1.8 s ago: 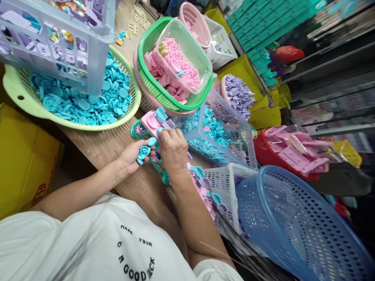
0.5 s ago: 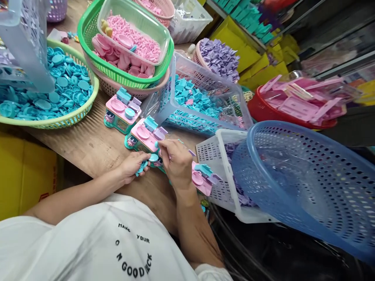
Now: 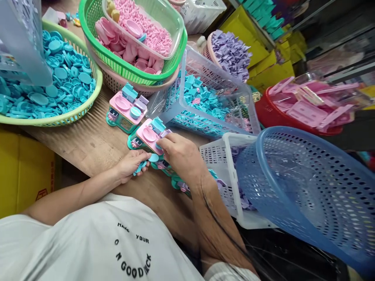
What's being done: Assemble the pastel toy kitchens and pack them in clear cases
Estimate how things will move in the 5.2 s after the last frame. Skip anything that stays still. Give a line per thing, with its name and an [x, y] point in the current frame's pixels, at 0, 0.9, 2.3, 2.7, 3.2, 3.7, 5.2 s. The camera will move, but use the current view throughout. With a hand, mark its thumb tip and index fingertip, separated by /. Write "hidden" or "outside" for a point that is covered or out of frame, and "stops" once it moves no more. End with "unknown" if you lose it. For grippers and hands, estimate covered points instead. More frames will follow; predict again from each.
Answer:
handful of teal discs: [142, 165] [137, 172] [147, 161] [140, 168] [161, 192] [176, 189] [165, 181]
teal round disc: [159, 146] [156, 148] [159, 145] [158, 144] [167, 141] stops
teal round disc: hidden hidden hidden hidden hidden [189, 186] [194, 165]
left hand: [155, 154]/[149, 160] [152, 157]/[146, 164] [154, 156]/[159, 148] [141, 144]/[154, 158] [180, 182]/[175, 184] [192, 185]/[189, 179] [175, 178]/[181, 178]
right hand: [164, 145]/[159, 150] [156, 158]/[149, 153] [162, 148]/[156, 146] [160, 150]/[155, 147] [175, 188]/[171, 187] [189, 184]/[183, 183] [195, 166]/[190, 167]

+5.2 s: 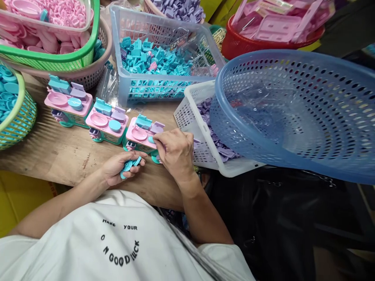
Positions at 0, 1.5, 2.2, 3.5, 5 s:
handful of teal discs: [130, 165] hidden hidden hidden [154, 177]
left hand: [139, 159]/[145, 156] [149, 152]/[157, 144] [143, 153]/[149, 153] unknown
right hand: [154, 140]/[151, 143] [156, 136]/[157, 138] [153, 146]/[147, 142] [166, 183]/[163, 183] [191, 152]/[184, 150]

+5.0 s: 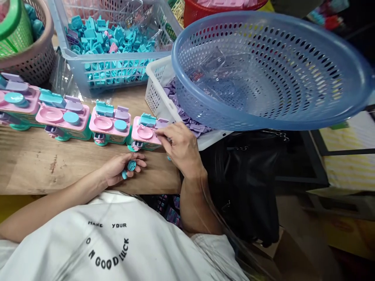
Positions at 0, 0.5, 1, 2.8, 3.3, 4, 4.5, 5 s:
handful of teal discs: [129, 168] [129, 168] [131, 169] [113, 167] hidden hidden hidden hidden
left hand: [137, 156]/[144, 159] [136, 156]/[142, 159] [135, 153]/[143, 159] [118, 152]/[122, 159] unknown
right hand: [159, 135]/[153, 134] [162, 136]/[153, 134] [159, 137]/[151, 139] [160, 138]/[152, 139] [158, 138]/[151, 140] [159, 140]/[157, 136] [158, 142]/[153, 138] [163, 158]/[165, 146]

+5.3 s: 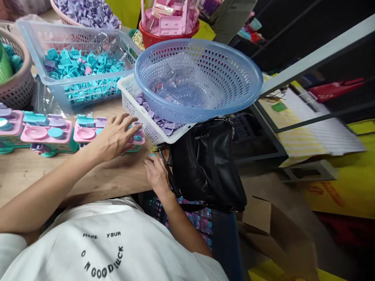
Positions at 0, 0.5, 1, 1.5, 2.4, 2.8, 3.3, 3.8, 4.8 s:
teal round disc: [152, 158] [153, 162] [153, 165] [144, 166] [142, 142] [141, 145] [138, 148] stops
left hand: [132, 143]/[140, 127] [133, 156]/[137, 148] [135, 175]/[140, 167] [141, 168]/[141, 166] [128, 151]/[133, 134] [128, 151]/[134, 134] [129, 149]/[133, 135] [87, 191]/[100, 169] [65, 195]/[69, 183]
right hand: [145, 164]/[142, 160] [151, 163]/[148, 157] [147, 165]/[146, 163] [144, 166]/[141, 163] [142, 144]/[140, 141] [140, 148]/[136, 146] [130, 160]/[121, 155] [100, 178]/[80, 177] [88, 194]/[76, 189]

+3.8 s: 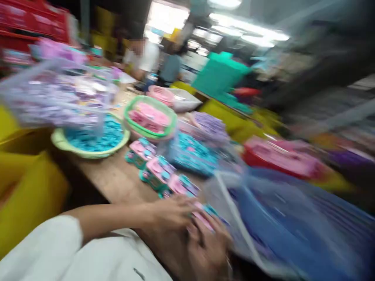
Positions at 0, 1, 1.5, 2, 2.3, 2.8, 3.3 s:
pink and teal toy kitchen: [157, 173] [157, 173] [157, 173] [157, 173] [157, 173] [157, 173] [140, 166]
clear plastic case: [223, 142] [223, 142] [223, 142] [223, 142] [215, 138] [217, 134] [256, 108]
left hand: [177, 223]/[194, 216] [139, 206]/[145, 200] [180, 147]/[181, 145] [213, 143]/[209, 135] [205, 145]/[205, 141] [209, 138]/[205, 137] [232, 127]/[233, 128]
right hand: [185, 222]/[182, 209] [151, 221]/[148, 209] [301, 188]/[296, 185] outside outside outside outside

